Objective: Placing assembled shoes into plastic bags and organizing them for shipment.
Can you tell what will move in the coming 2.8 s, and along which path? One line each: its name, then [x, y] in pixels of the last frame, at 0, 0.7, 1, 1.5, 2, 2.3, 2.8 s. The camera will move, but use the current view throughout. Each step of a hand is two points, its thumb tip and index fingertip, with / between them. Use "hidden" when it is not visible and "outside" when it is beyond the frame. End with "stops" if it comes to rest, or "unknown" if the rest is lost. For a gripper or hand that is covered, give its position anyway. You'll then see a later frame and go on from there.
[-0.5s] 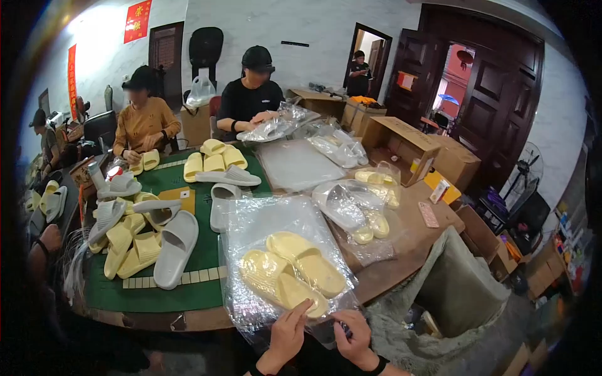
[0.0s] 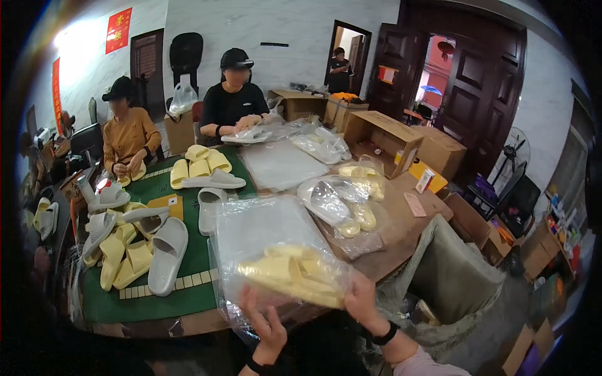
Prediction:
pair of yellow slippers in a clear plastic bag: [293, 275] [351, 161] [356, 178] stops
grey slipper: [167, 255] [167, 255] [167, 255] [167, 255] [167, 255] [179, 253] [183, 227]
left hand: [271, 306]/[252, 289] [284, 308]/[276, 292] [286, 307]/[278, 291] [284, 314]/[280, 297] [180, 286]/[156, 276] [171, 283]/[156, 281] [181, 285]/[179, 268]
right hand: [341, 284]/[343, 280] [356, 189]/[364, 174] [313, 260]/[313, 249] [289, 316]/[286, 296] [284, 314]/[284, 295] stops

